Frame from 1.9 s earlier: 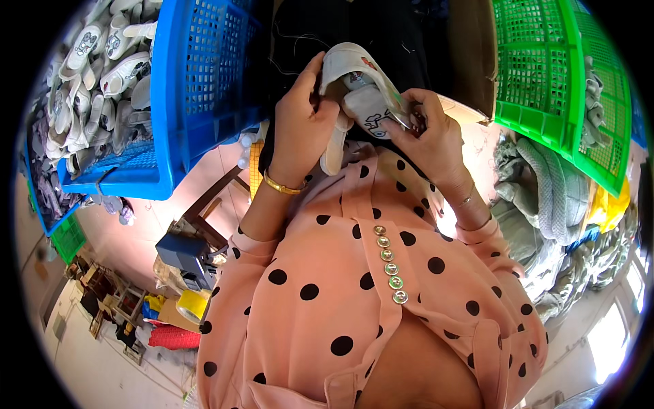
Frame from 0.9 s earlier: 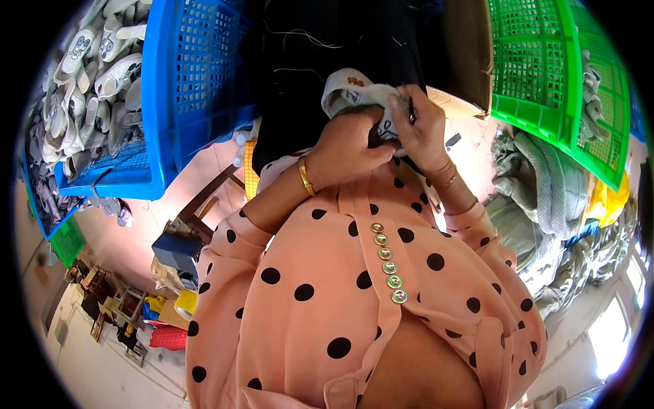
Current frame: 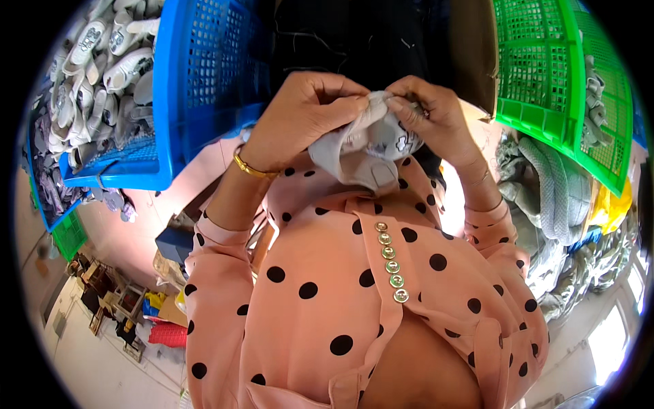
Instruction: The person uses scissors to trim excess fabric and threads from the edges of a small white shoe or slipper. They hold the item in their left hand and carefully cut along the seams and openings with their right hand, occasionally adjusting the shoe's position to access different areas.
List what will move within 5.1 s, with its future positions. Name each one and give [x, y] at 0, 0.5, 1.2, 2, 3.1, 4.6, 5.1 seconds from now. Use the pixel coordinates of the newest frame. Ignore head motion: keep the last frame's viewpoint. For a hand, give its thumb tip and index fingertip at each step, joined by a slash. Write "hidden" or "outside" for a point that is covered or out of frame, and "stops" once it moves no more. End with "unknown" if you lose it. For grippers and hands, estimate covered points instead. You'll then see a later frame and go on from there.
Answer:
small white fabric shoe with tractor print: [368, 141] [367, 161] [368, 162] [375, 162] [376, 130] [373, 124] [369, 124]
small metal thread scissors: [417, 107] [392, 121] [384, 123] [383, 88] [404, 80] [385, 111] [378, 110]
left hand: [366, 105]/[372, 101] [344, 129]/[353, 123] [348, 131]/[357, 124] [348, 135]/[357, 130] [343, 135]/[347, 119] [350, 118]/[351, 116] [339, 115]/[342, 115]
right hand: [388, 115]/[388, 96] [385, 139]/[418, 125] [381, 138]/[419, 127] [391, 92]/[395, 82] [389, 93]/[401, 91] [387, 123]/[415, 111] [382, 119]/[412, 106]

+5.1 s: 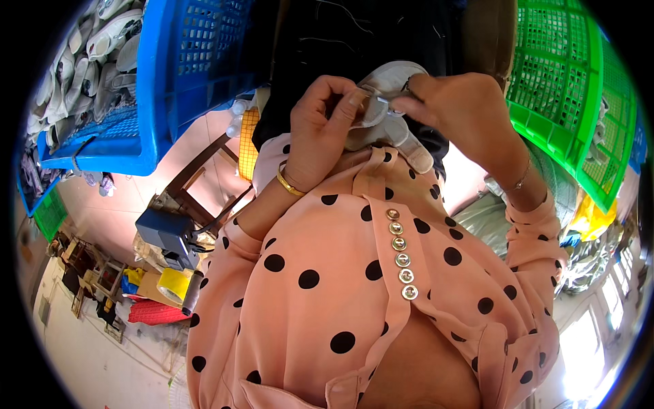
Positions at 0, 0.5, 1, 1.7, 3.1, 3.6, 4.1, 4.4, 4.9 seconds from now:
small white fabric shoe with tractor print: [386, 110] [374, 108] [387, 105] [377, 130] [370, 112] stops
small metal thread scissors: [399, 97] [412, 113] [422, 89] [399, 83] [398, 84] [387, 84] [381, 82] [380, 77] [387, 85]
left hand: [355, 97]/[358, 97] [312, 82]/[317, 73] [365, 123]/[369, 105] [361, 106]/[361, 100] [373, 71]/[361, 68] [373, 71]/[361, 69] [368, 71]/[363, 67] stops
right hand: [402, 108]/[436, 99] [389, 113]/[398, 125] [396, 108]/[398, 118] [385, 97]/[387, 95] [397, 97]/[431, 87] [403, 86]/[418, 81] [400, 85]/[412, 72] [403, 84]/[406, 79] [408, 90]/[411, 79]

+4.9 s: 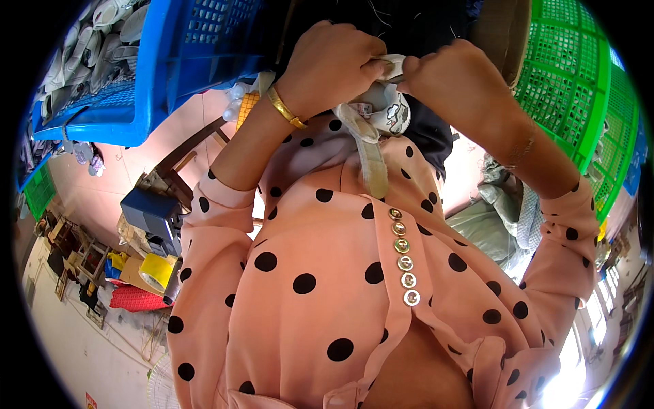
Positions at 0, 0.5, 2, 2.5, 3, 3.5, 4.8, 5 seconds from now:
small white fabric shoe with tractor print: [376, 104] [397, 94] [411, 82] [398, 110] [407, 114] [382, 141] stops
small metal thread scissors: [399, 78] [438, 62] [463, 88] [459, 130] [417, 53] [431, 106] hidden hidden
left hand: [380, 65]/[374, 59] [388, 58]/[399, 37] [399, 61]/[402, 47] [377, 86]/[380, 79] [392, 87]/[398, 80] [388, 97]/[391, 96] [375, 108]/[381, 117] [380, 110]/[386, 116]
right hand: [419, 85]/[424, 74] [408, 69]/[418, 65] [433, 83]/[434, 92] [433, 123]/[433, 125] [419, 67]/[422, 54] [428, 111]/[429, 117] [442, 123]/[441, 126] [442, 125]/[439, 125]

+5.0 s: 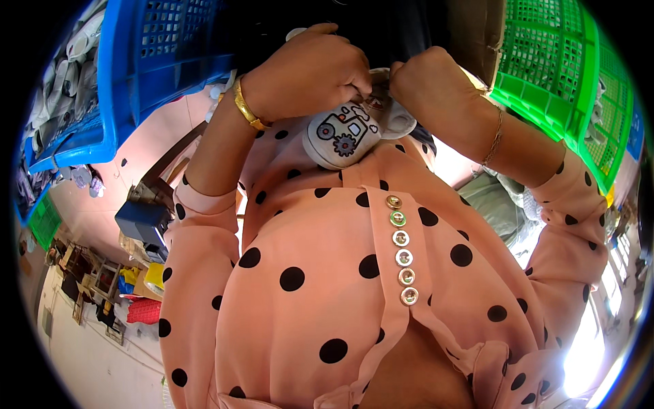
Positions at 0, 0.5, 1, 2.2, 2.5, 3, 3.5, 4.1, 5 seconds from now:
small white fabric shoe with tractor print: [358, 123] [355, 119] [347, 91] [352, 84] [362, 82] [361, 81] [355, 78] [360, 80] [359, 72]
small metal thread scissors: hidden hidden [389, 79] [410, 22] [406, 22] [378, 27] [390, 7] outside [401, 8]
left hand: [348, 85]/[357, 91] [349, 78]/[356, 80] [329, 73]/[319, 56] [286, 11]/outside [351, 47]/[349, 33] [334, 35]/[333, 27] [297, 11]/[297, 3] [358, 26]/[362, 19] [342, 7]/outside
right hand: [422, 93]/[420, 94] [420, 95]/[419, 95] [398, 98]/[419, 82] [379, 33]/[366, 34] [379, 29]/[382, 30] [377, 41]/[422, 36] [386, 20]/[417, 28] outside/[385, 12] [396, 25]/[452, 25]

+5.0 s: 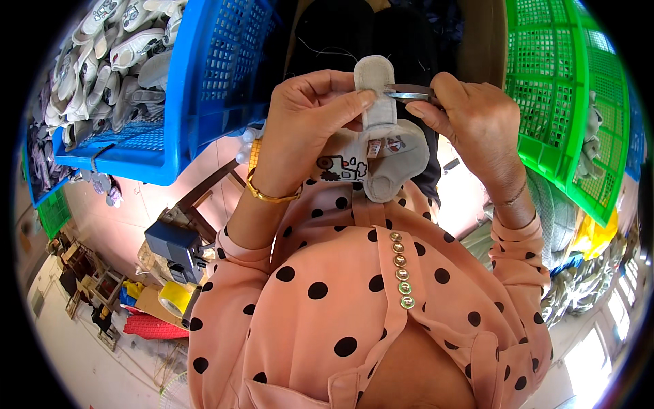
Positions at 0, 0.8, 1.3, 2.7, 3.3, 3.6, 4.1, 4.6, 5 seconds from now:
small white fabric shoe with tractor print: [378, 146] [381, 149] [393, 142] [388, 141] [398, 139] [409, 128] [407, 136] [400, 61] [411, 106]
small metal thread scissors: [412, 93] [439, 69] [417, 95] [454, 73] [479, 56] [460, 71] [473, 62] [465, 72] [475, 74]
left hand: [369, 96]/[371, 86] [370, 102]/[371, 95] [380, 114]/[383, 103] [376, 100]/[380, 91] [389, 109]/[387, 93] [397, 107]/[402, 88] [398, 106]/[404, 88] [416, 108]/[429, 88] [425, 117]/[414, 85]
right hand: [407, 108]/[450, 106] [420, 93]/[435, 92] [411, 90]/[429, 72] [421, 97]/[440, 82] [457, 65]/[464, 52] [425, 72]/[425, 75] [436, 67]/[430, 81] [415, 84]/[457, 76] [443, 76]/[436, 80]

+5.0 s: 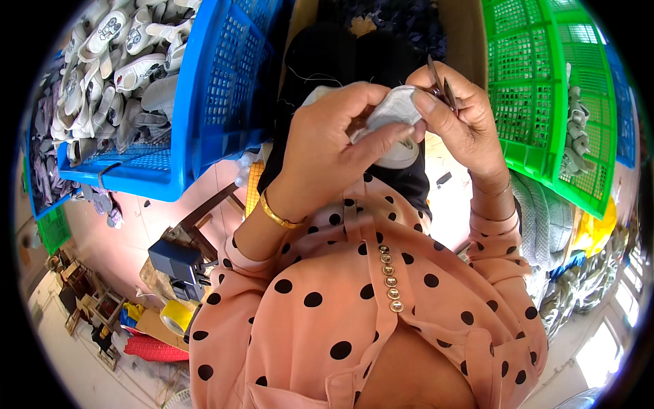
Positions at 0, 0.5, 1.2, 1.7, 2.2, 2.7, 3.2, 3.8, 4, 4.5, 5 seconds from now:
small white fabric shoe with tractor print: [388, 123] [375, 139] [377, 148] [387, 153] [398, 134] [390, 139] [378, 149] [378, 149] [379, 151] [380, 154] [373, 168]
small metal thread scissors: [441, 87] [425, 100] [419, 98] [424, 84] [422, 74] [433, 72] [419, 99] [417, 103] [416, 107] [416, 112] [395, 113]
left hand: [400, 131]/[389, 104] [363, 98]/[366, 97] [367, 107]/[370, 106] [380, 118]/[379, 111] [383, 116]/[386, 98] [384, 110]/[379, 117] [366, 95]/[367, 110] [368, 100]/[369, 109] [367, 105]/[369, 114] [376, 111]/[374, 112] [358, 128]/[358, 123]
right hand: [412, 93]/[408, 97] [414, 121]/[456, 111] [416, 115]/[460, 116] [406, 94]/[418, 112] [396, 89]/[398, 105] [404, 85]/[412, 88] [416, 120]/[457, 112] [417, 121]/[456, 118] [418, 123]/[453, 119] [391, 118]/[400, 129] [384, 131]/[382, 145]

